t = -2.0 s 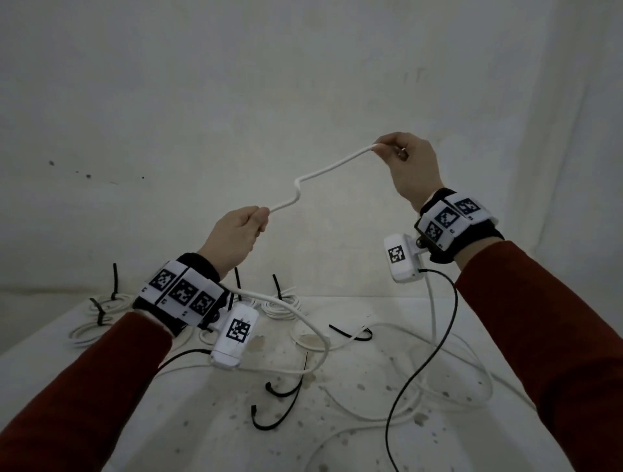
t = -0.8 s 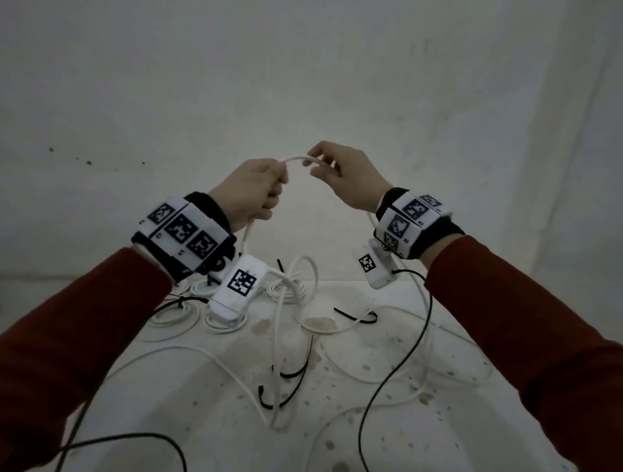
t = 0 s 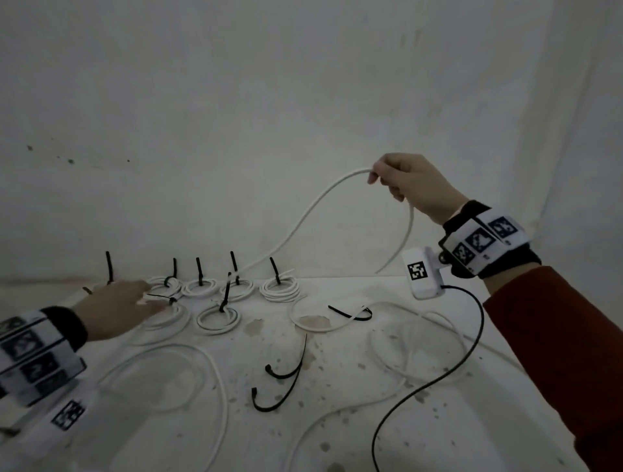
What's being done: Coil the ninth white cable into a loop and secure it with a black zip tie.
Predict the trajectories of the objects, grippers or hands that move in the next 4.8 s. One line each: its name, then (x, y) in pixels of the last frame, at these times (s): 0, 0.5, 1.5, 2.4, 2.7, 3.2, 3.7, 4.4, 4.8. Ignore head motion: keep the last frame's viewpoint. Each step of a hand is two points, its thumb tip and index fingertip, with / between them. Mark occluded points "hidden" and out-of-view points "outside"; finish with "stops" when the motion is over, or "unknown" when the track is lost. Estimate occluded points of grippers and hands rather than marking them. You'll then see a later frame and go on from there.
white cable: (311, 207) (279, 182) (346, 226) (308, 273) (291, 247) (344, 184) (311, 208) (268, 247) (272, 224)
left hand: (164, 298)/(147, 296) (276, 193)/(279, 211) (303, 253)/(301, 267) (298, 268)/(314, 261) (280, 237)/(275, 260) (228, 239)/(238, 256) (258, 262)/(262, 260) (264, 238)/(261, 229) (243, 196)/(250, 228)
right hand: (375, 163)/(371, 183) (300, 169)/(302, 184) (362, 158)/(360, 149) (290, 292)/(340, 306) (301, 240)/(305, 266) (395, 167)/(382, 167) (318, 168)/(308, 175) (267, 217)/(275, 262) (297, 179)/(294, 212)

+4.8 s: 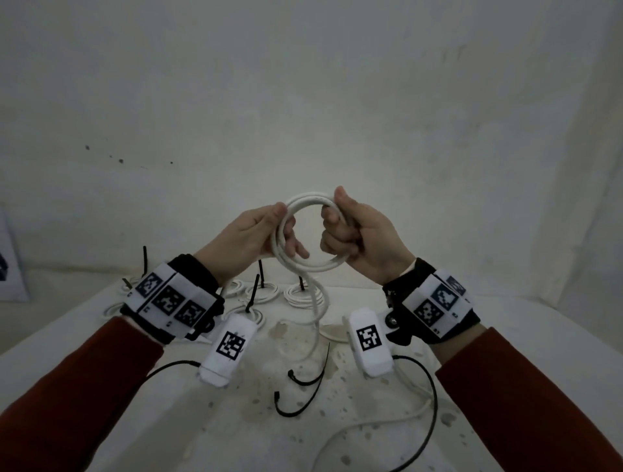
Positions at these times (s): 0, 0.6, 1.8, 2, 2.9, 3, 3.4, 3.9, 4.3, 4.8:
white cable: (311, 232) (335, 213) (415, 234) (377, 235) (346, 231) (354, 241) (378, 248) (422, 233) (352, 228) (324, 238)
left hand: (288, 203)/(289, 234) (288, 226)/(288, 237) (138, 313)/(129, 331) (138, 324)/(131, 341) (292, 288)/(281, 263) (277, 268)/(256, 247) (233, 234)/(231, 256) (212, 287)/(201, 311) (230, 284)/(214, 327) (252, 209)/(253, 233)
right hand: (337, 189)/(333, 222) (370, 179)/(375, 203) (453, 221)/(449, 229) (407, 216)/(401, 226) (380, 216)/(368, 225) (385, 226)/(374, 233) (405, 241)/(402, 241) (446, 231)/(450, 228) (379, 208)/(377, 218) (341, 205)/(336, 227)

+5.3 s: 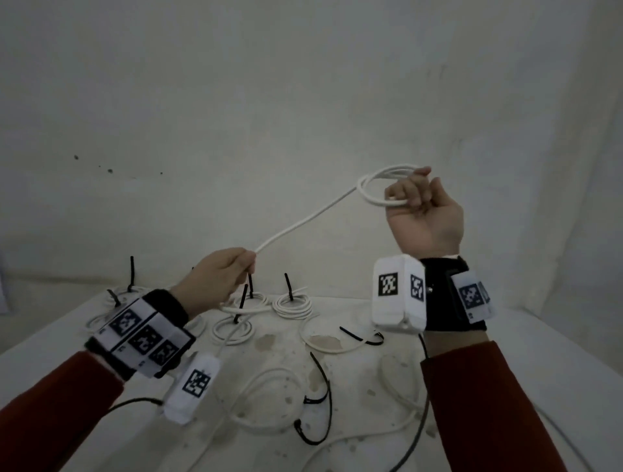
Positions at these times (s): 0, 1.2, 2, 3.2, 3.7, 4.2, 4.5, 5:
white cable: (387, 185) (282, 225) (338, 237) (376, 224) (300, 286) (313, 252) (324, 237) (396, 196)
left hand: (251, 249)/(250, 271) (240, 278)/(237, 270) (211, 222)/(209, 224) (259, 281)/(260, 278) (234, 241)/(233, 251) (252, 218)/(241, 217) (265, 226)/(263, 237) (256, 265)/(258, 273)
right hand: (424, 178)/(421, 173) (257, 255)/(296, 262) (369, 202)/(371, 233) (355, 220)/(349, 229) (303, 252)/(306, 302) (328, 212)/(330, 257) (351, 199)/(351, 235) (434, 183)/(424, 185)

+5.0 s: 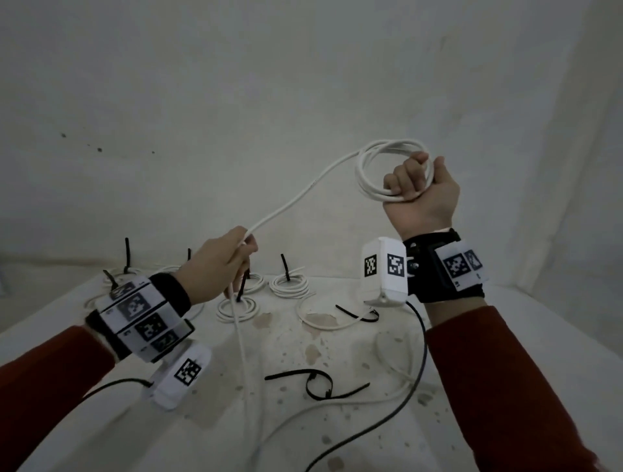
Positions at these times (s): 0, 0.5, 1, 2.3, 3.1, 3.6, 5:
white cable: (392, 171) (421, 179) (324, 241) (355, 249) (351, 231) (266, 291) (247, 314)
left hand: (251, 242)/(254, 251) (250, 263)/(255, 262) (240, 208)/(241, 205) (187, 185)/(189, 189) (246, 295)/(268, 287) (270, 242)/(267, 243) (247, 274)/(234, 300)
right hand: (431, 158)/(420, 159) (437, 155)/(422, 160) (314, 249)/(323, 269) (384, 208)/(357, 230) (346, 217)/(339, 222) (276, 262)/(264, 297) (316, 305)/(316, 312)

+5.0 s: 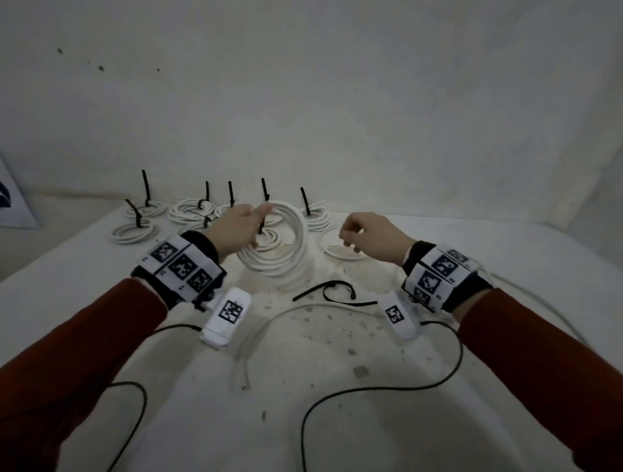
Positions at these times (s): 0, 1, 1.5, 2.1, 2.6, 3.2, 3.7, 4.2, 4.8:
white cable: (273, 239) (270, 219) (315, 227) (323, 234) stops
black zip tie: (330, 283) (319, 222) (315, 185) (326, 184) (331, 185) (322, 188) (319, 192) stops
left hand: (271, 199)/(259, 225) (260, 181)/(256, 209) (308, 191)/(311, 214) (329, 200)/(324, 224) (325, 196)/(322, 216) (322, 184)/(311, 223) (323, 181)/(308, 213) (323, 184)/(308, 214) (322, 194)/(308, 212)
right hand: (341, 233)/(342, 239) (337, 212)/(337, 210) (317, 195)/(323, 187) (327, 194)/(326, 192) (338, 189)/(342, 181) (328, 191)/(330, 186) (329, 190)/(329, 181) (324, 191)/(351, 177) (326, 193)/(354, 172)

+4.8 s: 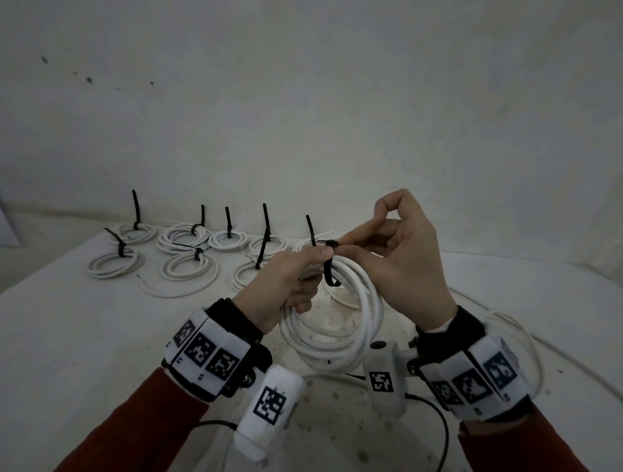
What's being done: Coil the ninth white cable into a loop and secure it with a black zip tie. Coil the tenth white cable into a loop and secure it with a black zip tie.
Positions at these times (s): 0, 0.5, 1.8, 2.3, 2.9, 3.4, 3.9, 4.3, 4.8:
white cable: (331, 313) (299, 253) (266, 255) (308, 275) (368, 242) (374, 250) stops
black zip tie: (330, 260) (321, 239) (272, 215) (314, 222) (372, 211) (380, 225) (379, 230) stops
white cable: (349, 383) (349, 383) (349, 383) (349, 383) (349, 383) (349, 383) (349, 383) (349, 383) (438, 228)
left hand: (332, 253)/(313, 269) (320, 243)/(307, 235) (274, 208)/(272, 235) (285, 228)/(302, 236) (352, 244)/(345, 241) (361, 252)/(350, 254) (375, 269)/(366, 271) (382, 294)/(375, 295) (327, 166)/(330, 186)
right hand: (337, 248)/(375, 225) (348, 220)/(341, 268) (327, 234)/(317, 231) (332, 265)/(330, 257) (384, 244)/(386, 245) (384, 256)/(390, 252) (407, 259)/(408, 263) (422, 291)/(422, 276) (449, 287)/(457, 310)

